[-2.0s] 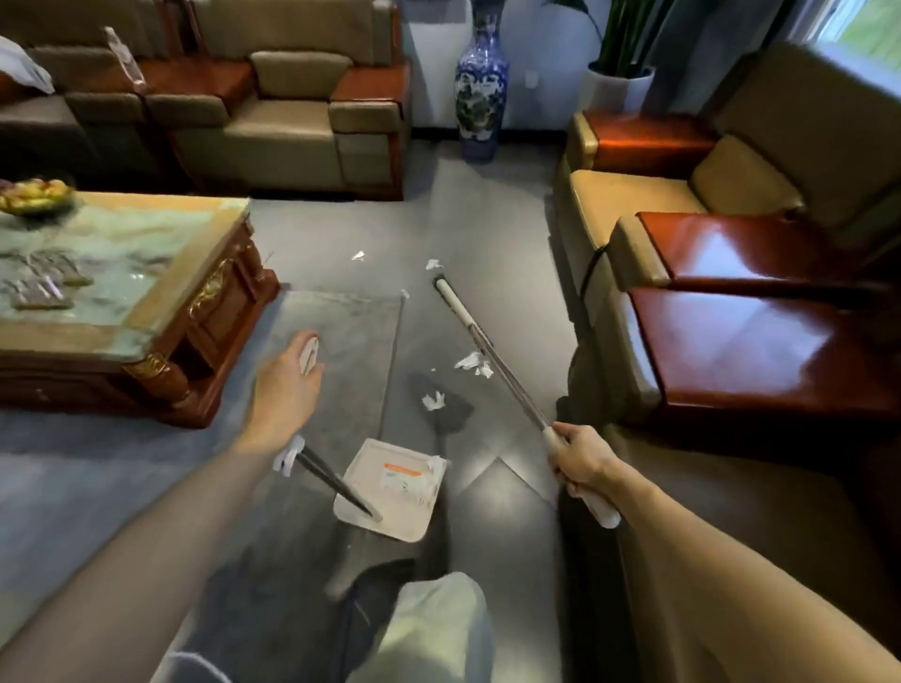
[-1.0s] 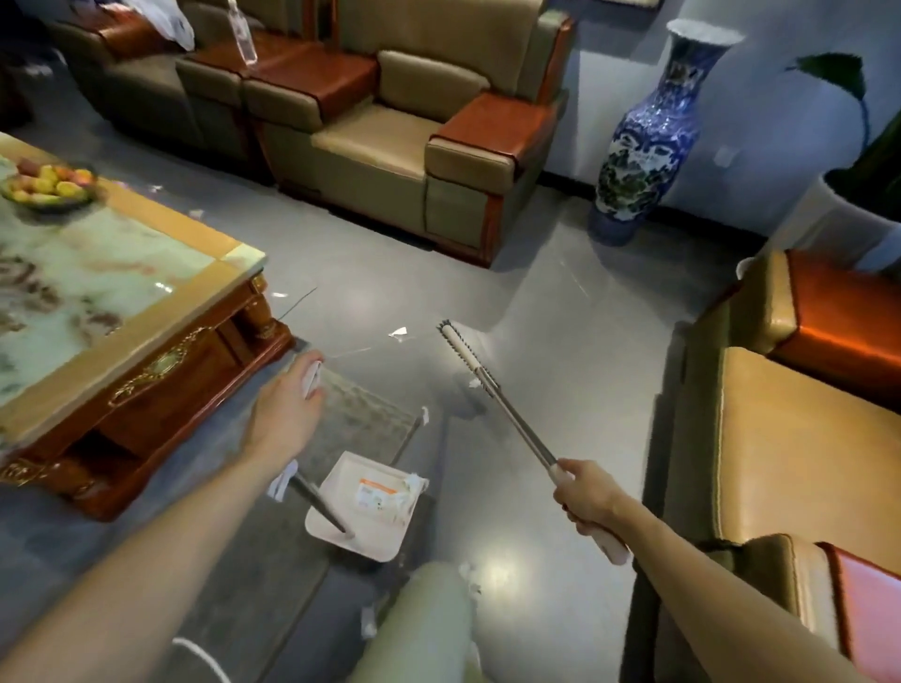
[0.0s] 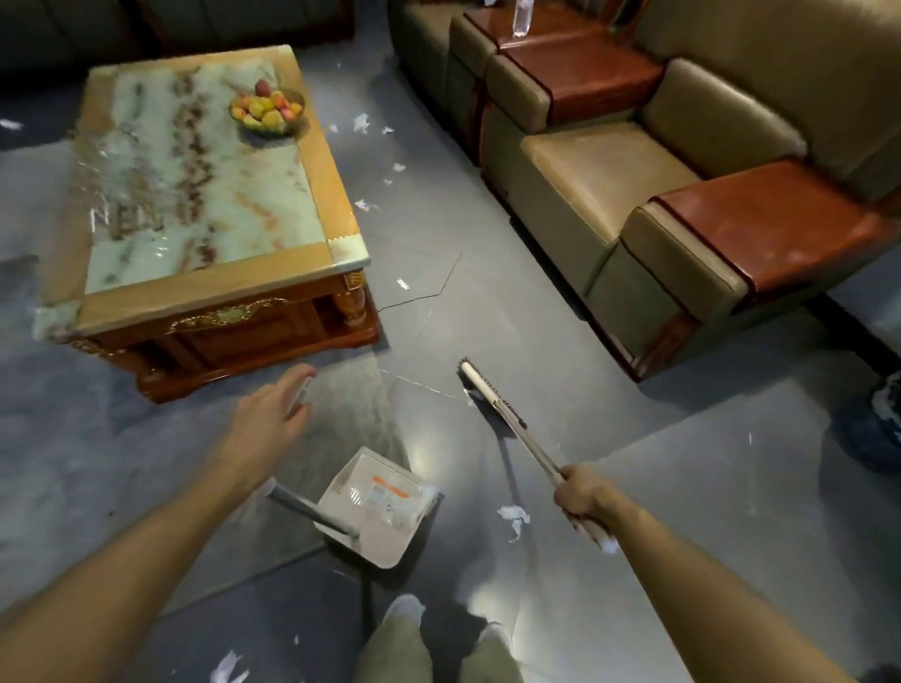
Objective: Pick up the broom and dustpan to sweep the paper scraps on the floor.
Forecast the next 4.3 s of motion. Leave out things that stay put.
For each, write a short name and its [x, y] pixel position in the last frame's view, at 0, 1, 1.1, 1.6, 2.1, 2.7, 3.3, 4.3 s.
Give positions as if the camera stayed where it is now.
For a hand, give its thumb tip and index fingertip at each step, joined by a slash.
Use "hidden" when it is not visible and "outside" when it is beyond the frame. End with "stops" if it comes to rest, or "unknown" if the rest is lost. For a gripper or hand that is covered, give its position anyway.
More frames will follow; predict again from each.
broom with metal handle: [527, 441] outside [483, 675] outside outside outside outside outside
beige long-handled dustpan: [374, 507] outside outside outside outside outside outside outside
small white paper scrap: [469, 399] [469, 399] [469, 399] [344, 626] hidden hidden hidden hidden
twisted white paper scrap: [514, 518] [514, 518] [514, 518] [413, 677] outside outside hidden hidden
left hand: [307, 405]/[313, 371] [259, 573]/[284, 529] [271, 576]/[295, 530] [279, 559]/[300, 525] [261, 651]/[288, 611] [259, 659]/[294, 637] outside/[194, 682] outside
right hand: [568, 495]/[557, 492] outside outside outside outside outside outside outside

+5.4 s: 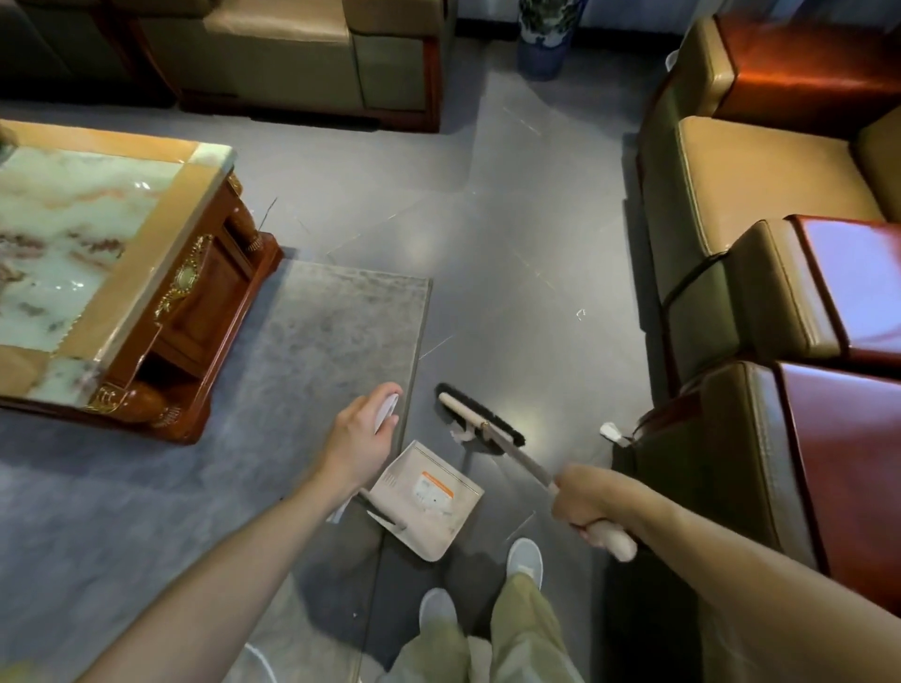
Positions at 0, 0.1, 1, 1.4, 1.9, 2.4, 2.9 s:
broom with metal handle: [524, 460] [516, 486] [653, 274] [651, 264] [624, 309] [675, 415] [656, 540]
beige long-handled dustpan: [424, 500] [426, 502] [538, 319] [564, 267] [535, 306] [520, 397] [488, 611]
folded white paper scrap: [612, 432] [612, 432] [612, 432] [612, 432] [612, 432] [612, 432] [584, 571]
left hand: [389, 416]/[398, 390] [391, 414]/[399, 390] [507, 276]/[513, 258] [544, 221]/[553, 205] [536, 244]/[544, 229] [508, 334]/[519, 313] [434, 533]/[443, 495]
right hand: [561, 514]/[558, 503] [564, 534]/[559, 529] [680, 299]/[680, 299] [675, 289]/[673, 294] [679, 337]/[664, 349] [700, 462]/[693, 466] [693, 555]/[700, 566]

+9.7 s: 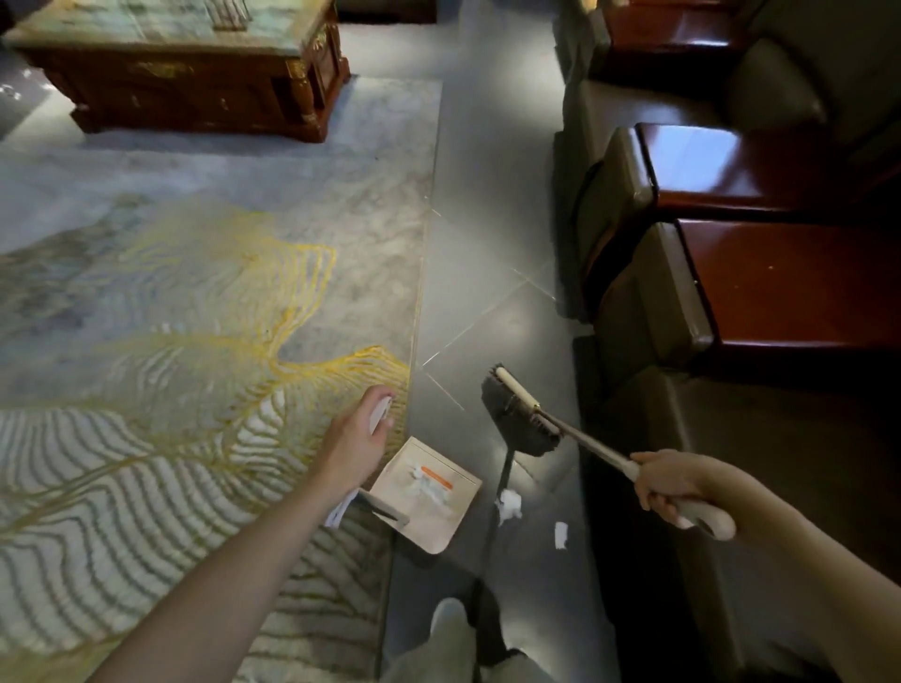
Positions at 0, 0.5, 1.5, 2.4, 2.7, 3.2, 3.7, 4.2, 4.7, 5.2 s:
broom with metal handle: [594, 446] [645, 625] outside outside hidden hidden hidden hidden hidden hidden
beige long-handled dustpan: [425, 494] outside outside outside outside hidden hidden hidden hidden hidden
left hand: [387, 417]/[393, 396] [370, 631]/[379, 593] outside outside outside unknown
right hand: [645, 500]/[621, 483] outside/[685, 681] outside unknown

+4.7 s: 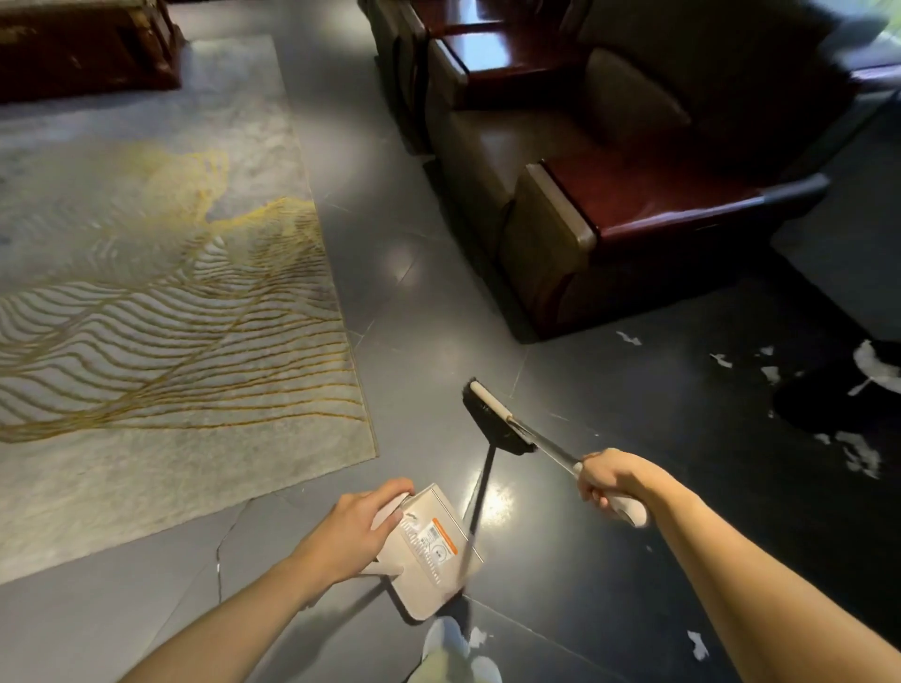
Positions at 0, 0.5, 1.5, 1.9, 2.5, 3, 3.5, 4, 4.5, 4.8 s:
broom with metal handle: [552, 451] [599, 507] outside outside outside outside outside outside outside outside
beige long-handled dustpan: [428, 551] [443, 559] outside outside outside outside outside outside outside outside
white paper scrap: [697, 645] [697, 645] outside outside hidden hidden hidden hidden hidden hidden
left hand: [403, 510]/[418, 498] [415, 509]/[432, 492] outside outside outside outside outside outside [552, 635]/[564, 609] [564, 584]/[576, 560]
right hand: [589, 496]/[580, 489] [632, 566]/[624, 573] outside outside outside outside outside outside outside outside

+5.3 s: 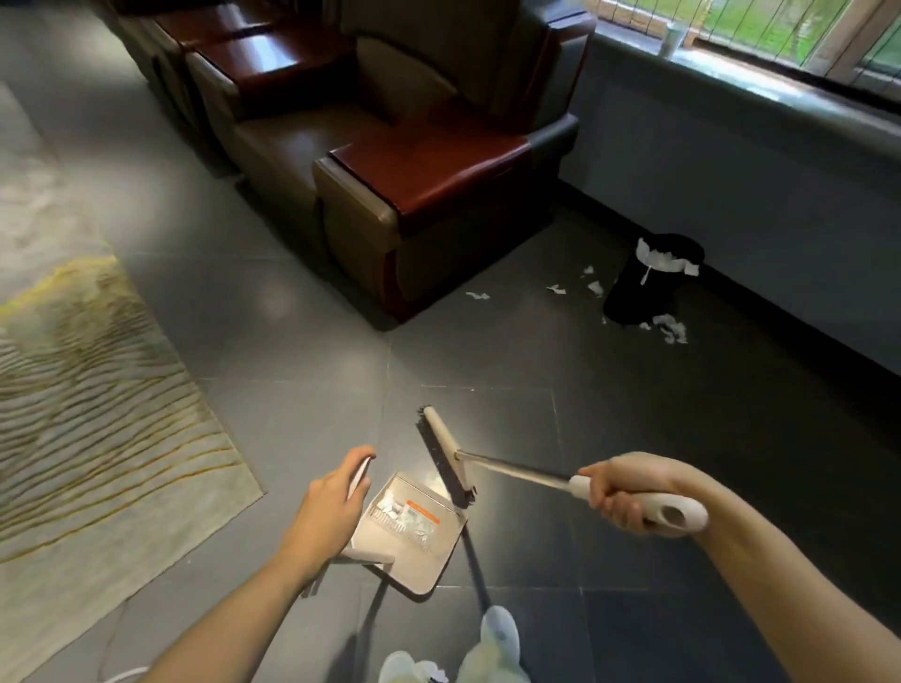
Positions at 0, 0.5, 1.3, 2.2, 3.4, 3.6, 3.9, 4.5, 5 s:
broom with metal handle: [524, 473] [507, 367] [277, 616] outside outside outside outside hidden hidden
beige long-handled dustpan: [408, 534] [412, 471] outside outside outside outside outside hidden hidden
left hand: [366, 476]/[375, 455] [365, 450]/[370, 429] outside outside outside outside outside unknown
right hand: [597, 506]/[571, 493] [530, 398]/[529, 406] [349, 576]/[343, 591] outside outside outside outside unknown

